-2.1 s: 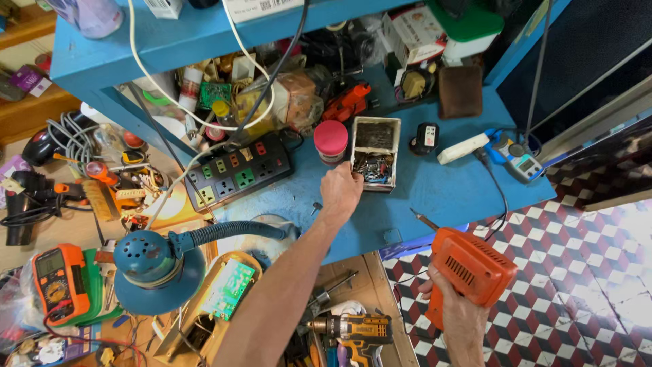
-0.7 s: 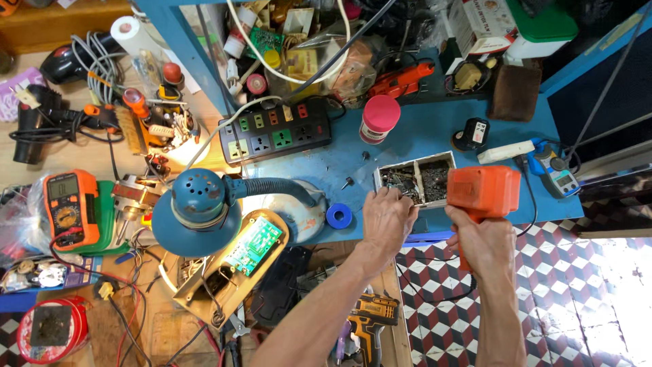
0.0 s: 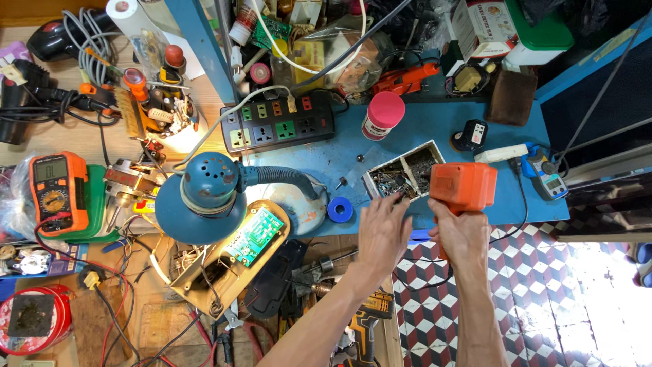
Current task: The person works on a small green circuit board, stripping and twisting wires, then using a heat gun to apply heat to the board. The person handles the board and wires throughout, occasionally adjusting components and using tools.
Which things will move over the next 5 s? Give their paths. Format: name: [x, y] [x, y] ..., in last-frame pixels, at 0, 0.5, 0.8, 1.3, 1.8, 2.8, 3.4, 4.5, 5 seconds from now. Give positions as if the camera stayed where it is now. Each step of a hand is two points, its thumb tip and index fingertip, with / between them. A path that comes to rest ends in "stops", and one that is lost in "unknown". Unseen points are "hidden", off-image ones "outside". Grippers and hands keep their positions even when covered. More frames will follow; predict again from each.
orange soldering gun: [461, 189] [466, 195] [462, 190] [468, 191] [476, 201] [421, 285] [475, 213] [398, 271] [401, 269]
left hand: [409, 220]/[406, 202] [361, 260]/[359, 243] [351, 273]/[351, 254] [319, 294]/[318, 276] [295, 308]/[295, 290] [272, 331]/[274, 314] [270, 333]/[272, 318] [355, 215]/[351, 216] [353, 217]/[350, 217]
right hand: [433, 202]/[438, 217] [434, 208]/[440, 219] [430, 205]/[436, 216] [435, 204]/[440, 210] [439, 207]/[444, 205] [409, 289]/[409, 285] [439, 215]/[450, 213] [369, 280]/[384, 269] [370, 274]/[388, 265]

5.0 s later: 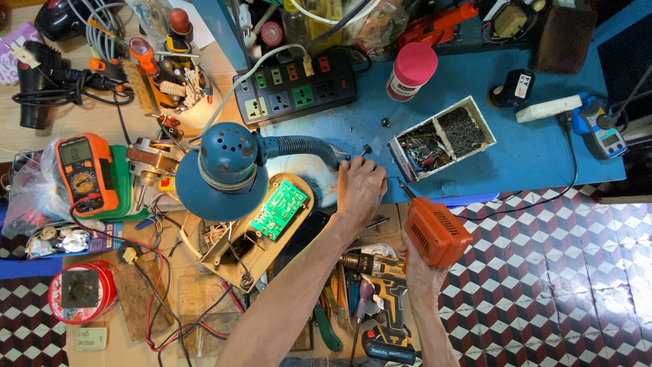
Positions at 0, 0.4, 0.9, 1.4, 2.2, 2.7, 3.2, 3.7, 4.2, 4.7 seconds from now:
orange soldering gun: [437, 233] [435, 230] [432, 230] [431, 228] [396, 270] [358, 271] [357, 259] [346, 253] [338, 250] [345, 249]
left hand: [384, 181]/[381, 181] [381, 182]/[380, 182] [381, 182]/[381, 182] [381, 182]/[379, 183] [213, 251]/[213, 242] [233, 236]/[221, 224] [233, 233]/[226, 223] [236, 229]/[239, 226] [231, 229]/[237, 227] [231, 231]/[238, 229]
right hand: [403, 240]/[422, 230] [403, 237]/[418, 229] [402, 236]/[415, 229] [400, 235]/[411, 230] [354, 277]/[366, 255] [325, 287]/[336, 263] [326, 281]/[322, 266] [319, 278]/[309, 262] [311, 278]/[305, 261] [325, 280]/[305, 266]

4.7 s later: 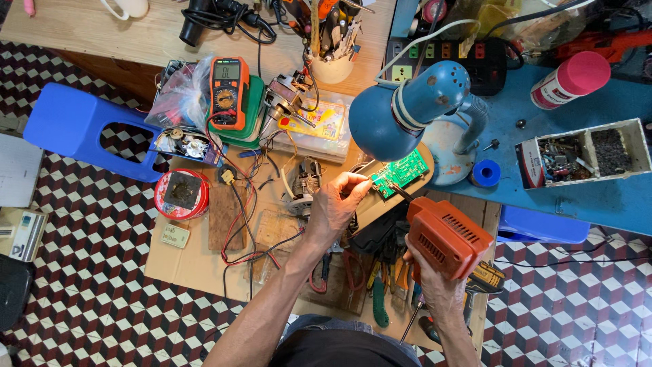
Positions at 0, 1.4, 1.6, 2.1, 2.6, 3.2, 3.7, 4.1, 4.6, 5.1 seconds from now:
orange soldering gun: [448, 239] [478, 253] [509, 270] [555, 283] [523, 266] [498, 296] [475, 301] [472, 292] [473, 280] [488, 285]
beige housing with green circuit board: [381, 187] [381, 187] [381, 187] [381, 187] [377, 176] [366, 181] [321, 167] [349, 181] [379, 180] [374, 181]
left hand: [367, 183]/[368, 184] [368, 183]/[367, 184] [371, 184]/[371, 182] [369, 185]/[370, 178] [381, 213]/[355, 158] [355, 212]/[333, 149] [319, 208]/[281, 143] [339, 217]/[312, 156] [370, 218]/[356, 161] [397, 141]/[405, 109]
right hand: [414, 262]/[405, 241] [435, 254]/[437, 247] [460, 263]/[462, 255] [503, 270]/[511, 263] [475, 259]/[488, 250] [451, 287]/[454, 278] [430, 302]/[428, 290] [426, 298]/[423, 284] [430, 284]/[431, 271] [446, 281]/[444, 270]

